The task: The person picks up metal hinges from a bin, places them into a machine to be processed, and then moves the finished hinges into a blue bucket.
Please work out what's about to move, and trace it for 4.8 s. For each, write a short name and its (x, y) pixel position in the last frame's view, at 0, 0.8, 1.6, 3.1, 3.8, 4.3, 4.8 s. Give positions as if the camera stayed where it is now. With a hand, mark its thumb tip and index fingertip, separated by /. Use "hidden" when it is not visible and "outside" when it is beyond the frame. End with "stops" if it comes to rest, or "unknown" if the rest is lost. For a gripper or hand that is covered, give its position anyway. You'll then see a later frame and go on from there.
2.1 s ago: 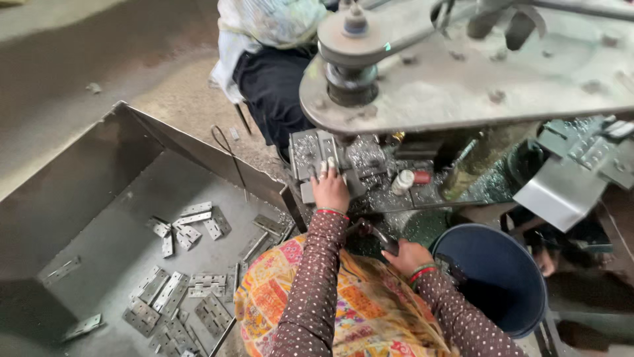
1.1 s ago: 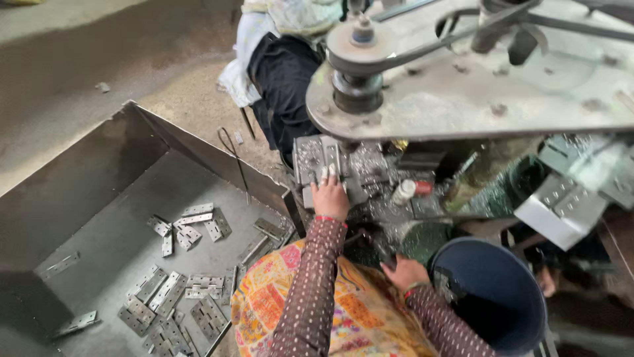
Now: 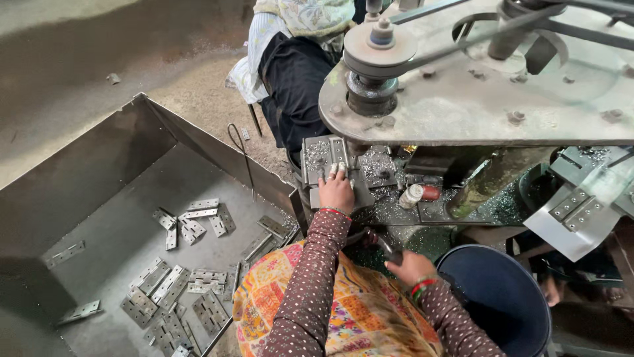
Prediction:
machine lever handle: (391, 254) (395, 246) (410, 232) (392, 269) (394, 263) stops
metal hinge: hidden hidden (181, 345) (341, 186) (342, 180) (340, 166) (338, 159)
left hand: (346, 183)/(345, 184) (332, 206)/(331, 191) outside/(171, 347) (353, 200)/(345, 195) (348, 198)/(347, 195) (344, 192)/(344, 188) (346, 184)/(345, 183)
right hand: (386, 264)/(403, 261) (392, 257)/(413, 252) (403, 245)/(426, 233) (386, 275)/(400, 271) (387, 272)/(403, 269) stops

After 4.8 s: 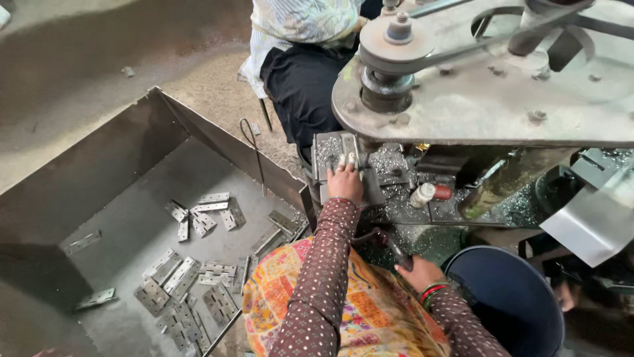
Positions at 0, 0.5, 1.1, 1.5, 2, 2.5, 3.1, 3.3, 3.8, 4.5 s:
machine lever handle: (403, 259) (399, 243) (399, 245) (402, 246) (405, 259) (404, 256) (402, 250) (401, 251) (417, 234) (442, 229)
metal hinge: (349, 150) (365, 190) (358, 179) (364, 180) (361, 175) (358, 165) (353, 156) (350, 146) (360, 142) (360, 142)
left hand: (355, 176)/(355, 175) (370, 210)/(371, 198) (362, 195)/(339, 176) (371, 203)/(365, 198) (365, 198)/(362, 193) (359, 192)/(358, 188) (358, 182)/(356, 181) (359, 173)/(357, 173) (257, 240)/(252, 229) (167, 274)/(167, 267)
right hand: (395, 266)/(411, 264) (396, 256)/(415, 253) (394, 256)/(413, 255) (396, 258)/(416, 256) (397, 264)/(416, 259) (397, 262)/(413, 262) (395, 261)/(407, 261) (394, 263)/(411, 265) (406, 246)/(429, 240) (434, 248)/(431, 236)

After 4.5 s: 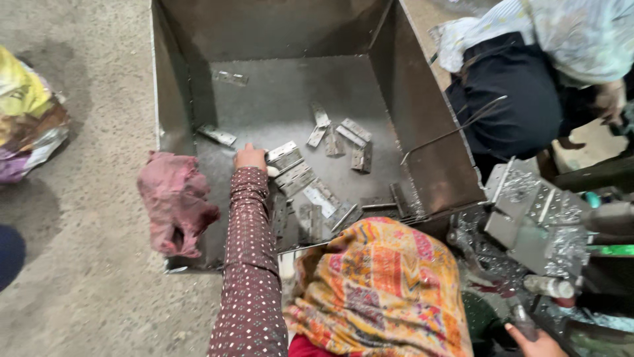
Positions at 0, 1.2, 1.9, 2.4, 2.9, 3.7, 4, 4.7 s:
machine lever handle: (524, 322) (496, 304) (490, 308) (486, 305) (488, 305) (472, 315) (497, 303) (499, 306)
metal hinge: (256, 165) (496, 241) (532, 224) (533, 217) (532, 204) (537, 192) (536, 230) (533, 232)
left hand: (262, 161)/(264, 155) (456, 252)/(474, 246) (503, 238)/(501, 227) (505, 235)/(503, 225) (508, 226)/(503, 222) (512, 216)/(505, 214) (497, 255)/(495, 249) (520, 276)/(528, 241)
right hand: (501, 330)/(503, 317) (485, 308)/(502, 317) (481, 315)/(496, 325) (477, 315)/(483, 320) (477, 315)/(476, 314) (465, 315)/(475, 321) (487, 310)/(495, 321) (492, 312)/(500, 319)

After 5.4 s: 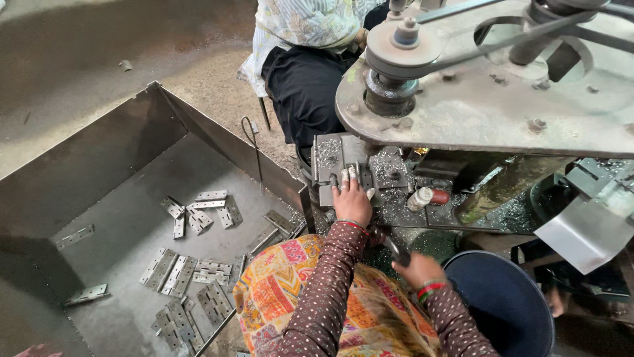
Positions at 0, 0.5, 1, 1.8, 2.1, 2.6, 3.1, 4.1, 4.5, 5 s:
machine lever handle: (398, 254) (400, 250) (400, 247) (403, 255) (410, 237) (420, 232) (409, 235) (400, 251) (403, 256) (400, 264)
metal hinge: (355, 178) (354, 166) (355, 156) (356, 146) stops
metal hinge: (166, 326) (166, 326) (166, 326) hidden hidden (168, 319) (167, 307) (359, 179) stops
left hand: (364, 192)/(357, 184) (366, 181)/(358, 182) (358, 178)/(357, 178) (361, 188)/(362, 179) (269, 247)/(270, 226) (191, 295)/(191, 281) (178, 321)/(180, 317) (366, 197)/(359, 196) (364, 197)/(358, 190) (368, 196)/(360, 190)
right hand: (394, 269)/(411, 267) (394, 262)/(409, 262) (396, 261)/(411, 259) (393, 260)/(412, 260) (399, 250)/(425, 250) (408, 243)/(429, 240) (401, 246)/(420, 242) (395, 261)/(414, 258) (397, 264)/(417, 261) (395, 271)/(414, 263)

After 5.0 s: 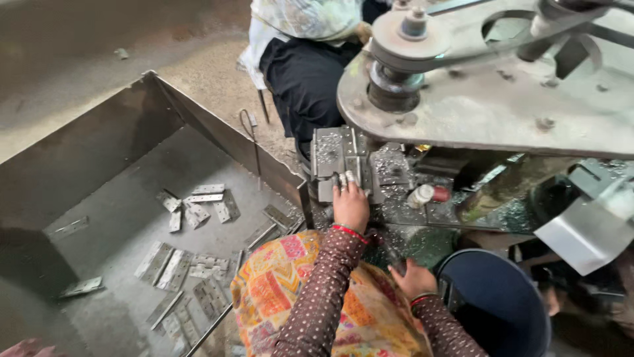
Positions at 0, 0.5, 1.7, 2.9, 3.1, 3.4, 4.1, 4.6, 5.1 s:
machine lever handle: (396, 262) (397, 260) (397, 257) (399, 247) (399, 249) (399, 256) (400, 249) stops
metal hinge: (356, 173) (353, 163) (348, 147) (362, 192) (355, 179) (351, 174) (356, 173) (355, 165) (354, 154)
left hand: (364, 193)/(356, 188) (357, 187)/(355, 185) (355, 177)/(354, 177) (364, 213)/(356, 199) (361, 196)/(353, 187) (363, 189)/(354, 189) (360, 195)/(357, 189) (357, 192)/(357, 182) (357, 186)/(356, 181)

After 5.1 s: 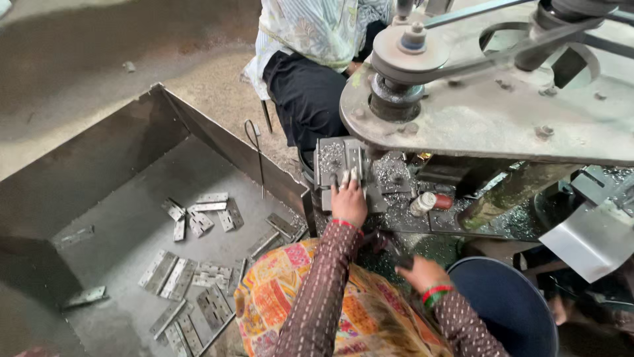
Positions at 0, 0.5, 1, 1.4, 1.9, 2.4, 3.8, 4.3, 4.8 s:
machine lever handle: (402, 259) (408, 267) (418, 247) (413, 249) (406, 261) (408, 262) (404, 257) (404, 255) (405, 261)
metal hinge: (215, 307) (208, 305) (203, 304) (213, 300) (282, 192) (302, 187) (367, 199) (362, 187) (360, 185)
left hand: (360, 194)/(359, 190) (340, 215)/(340, 203) (216, 292)/(213, 280) (214, 306)/(219, 295) (281, 218)/(283, 205) (308, 212)/(309, 204) (374, 221)/(364, 210) (370, 207)/(364, 206) (367, 202)/(363, 199)
right hand: (398, 269)/(412, 270) (396, 272)/(420, 277) (408, 260)/(431, 255) (404, 260)/(427, 254) (401, 270)/(421, 267) stops

